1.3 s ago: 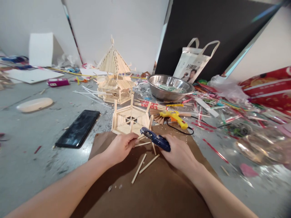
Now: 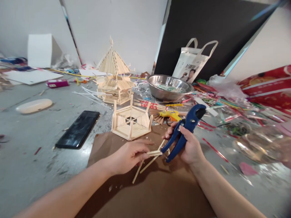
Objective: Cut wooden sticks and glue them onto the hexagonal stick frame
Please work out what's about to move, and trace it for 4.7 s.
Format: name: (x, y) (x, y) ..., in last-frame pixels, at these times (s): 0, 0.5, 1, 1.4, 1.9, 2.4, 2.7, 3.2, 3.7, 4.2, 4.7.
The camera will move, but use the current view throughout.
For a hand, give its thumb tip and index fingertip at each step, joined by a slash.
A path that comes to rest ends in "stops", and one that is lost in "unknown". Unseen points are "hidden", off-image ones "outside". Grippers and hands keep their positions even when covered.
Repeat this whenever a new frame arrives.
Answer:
blue cutting pliers: (184, 129) (182, 130) (188, 132) (201, 126) (166, 136) (161, 142) stops
pair of short wooden sticks: (154, 154) (158, 163) (159, 166) (158, 162) (144, 138) (145, 141) stops
left hand: (149, 154)/(150, 160) (153, 163)/(151, 173) (154, 168)/(154, 178) (153, 163)/(153, 169) (140, 142)/(141, 145) (141, 144)/(141, 146) (140, 144)/(141, 144) (141, 144)/(141, 145) stops
right hand: (180, 127)/(175, 125) (188, 124)/(174, 124) (192, 123)/(179, 128) (196, 124)/(186, 119) (168, 144)/(163, 128) (165, 149)/(159, 135) (164, 149)/(158, 137) (164, 151)/(159, 138) (164, 150)/(160, 138) (166, 151)/(162, 139) (164, 149)/(160, 137)

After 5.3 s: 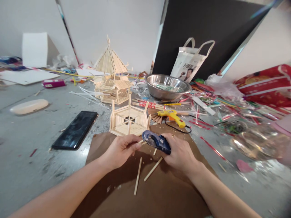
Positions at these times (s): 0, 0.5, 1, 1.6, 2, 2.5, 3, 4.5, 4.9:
blue cutting pliers: (158, 142) (158, 142) (162, 134) (159, 137) (162, 136) (159, 140) (157, 141) stops
pair of short wooden sticks: (142, 142) (142, 142) (144, 138) (141, 136) (140, 135) (138, 137) (141, 141) stops
left hand: (139, 144)/(141, 147) (140, 145)/(141, 148) (140, 142)/(140, 146) (139, 140)/(137, 144) (139, 138)/(136, 140) (138, 137)/(137, 142) (139, 139)/(137, 146) stops
right hand: (164, 150)/(159, 139) (164, 150)/(159, 140) (165, 142)/(164, 136) (163, 145)/(160, 133) (164, 144)/(162, 132) (162, 147)/(159, 135) (160, 148)/(157, 136) stops

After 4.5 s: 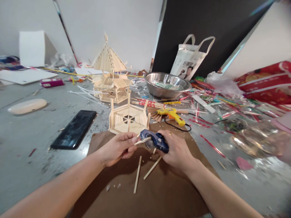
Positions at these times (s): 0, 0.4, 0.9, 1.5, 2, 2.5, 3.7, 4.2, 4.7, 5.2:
blue cutting pliers: (156, 140) (156, 141) (157, 142) (157, 139) (157, 140) (157, 140) (159, 137) (193, 128) (195, 130) (164, 132)
pair of short wooden sticks: (140, 140) (140, 141) (139, 140) (139, 137) (139, 137) (139, 137) (143, 141) (147, 147) (156, 174) (146, 146)
left hand: (139, 138)/(137, 144) (139, 139)/(136, 144) (139, 139)/(137, 144) (139, 136)/(136, 140) (139, 137)/(136, 140) (139, 138)/(137, 141) (141, 141)/(141, 145) (145, 147)/(150, 143) (153, 173)/(163, 164) (142, 144)/(146, 148)
right hand: (159, 148)/(156, 136) (159, 149)/(157, 136) (161, 149)/(159, 140) (161, 146)/(158, 134) (160, 148)/(157, 136) (161, 148)/(157, 138) (163, 144)/(161, 134) (184, 127)/(180, 125) (187, 128)/(182, 126) (166, 141)/(164, 125)

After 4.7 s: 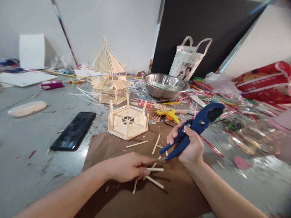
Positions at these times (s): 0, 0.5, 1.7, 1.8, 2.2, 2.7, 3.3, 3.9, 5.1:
blue cutting pliers: (193, 130) (163, 133) (157, 142) (157, 142) (157, 142) (157, 142) (157, 143) (159, 137) (180, 149)
pair of short wooden sticks: (155, 174) (145, 146) (144, 149) (144, 149) (144, 150) (144, 150) (145, 150) (145, 148) (140, 139)
left hand: (151, 173)/(162, 165) (141, 145)/(145, 149) (143, 147)/(140, 155) (143, 147)/(141, 154) (142, 147)/(141, 155) (142, 147)/(140, 155) (142, 147)/(143, 155) (141, 145)/(144, 151) (140, 144)/(140, 145)
right hand: (184, 128)/(180, 126) (165, 141)/(162, 125) (161, 149)/(156, 136) (161, 149)/(156, 136) (161, 148)/(156, 136) (162, 148)/(156, 136) (163, 149)/(157, 138) (164, 144)/(162, 136) (151, 132)/(149, 131)

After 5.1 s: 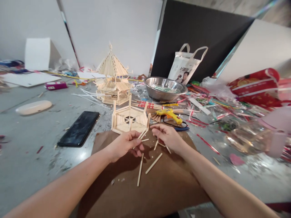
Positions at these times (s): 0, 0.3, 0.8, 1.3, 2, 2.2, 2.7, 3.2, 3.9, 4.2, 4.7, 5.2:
yellow hot glue gun: (170, 114) (170, 114) (170, 114) (170, 114) (170, 114) (170, 114) (170, 114) (170, 114) (169, 116) (179, 105) (182, 103) (167, 119)
pair of short wooden sticks: (142, 135) (141, 137) (144, 135) (145, 133) (145, 135) (145, 135) (146, 134) (146, 130) (144, 129) (140, 126) (139, 128) (137, 127)
left hand: (143, 140)/(142, 141) (144, 141)/(144, 143) (143, 142)/(145, 142) (141, 139)/(144, 139) (141, 144)/(146, 141) (143, 142)/(146, 140) (144, 140)/(142, 144) (140, 138)/(140, 143) (138, 136)/(137, 140) (137, 133)/(137, 138) (137, 134)/(137, 139) (136, 132)/(134, 140)
right hand: (153, 129)/(150, 129) (146, 131)/(145, 133) (151, 128)/(150, 129) (151, 128)/(150, 128) (150, 129)/(150, 130) (150, 130)/(150, 130) (150, 130)/(150, 130) (159, 122)/(157, 123) (173, 124)/(175, 121) (178, 114)/(180, 113) (184, 112)/(178, 115) (159, 130)/(157, 123)

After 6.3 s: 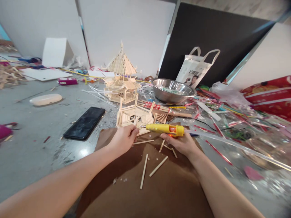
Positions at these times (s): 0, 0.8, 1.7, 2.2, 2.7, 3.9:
yellow hot glue gun: (167, 130) (172, 126) (177, 122) (183, 113) (173, 114) (179, 118)
pair of short wooden sticks: (140, 125) (141, 126) (142, 125) (144, 125) (144, 125) (152, 131)
left hand: (139, 129)/(136, 139) (139, 130)/(137, 138) (139, 129)/(137, 138) (141, 131)/(138, 140) (142, 131)/(141, 138) (146, 138)/(143, 144)
right hand: (162, 136)/(160, 133) (166, 131)/(164, 127) (172, 127)/(170, 124) (178, 115)/(178, 117) (174, 111)/(178, 115) (161, 126)/(161, 126)

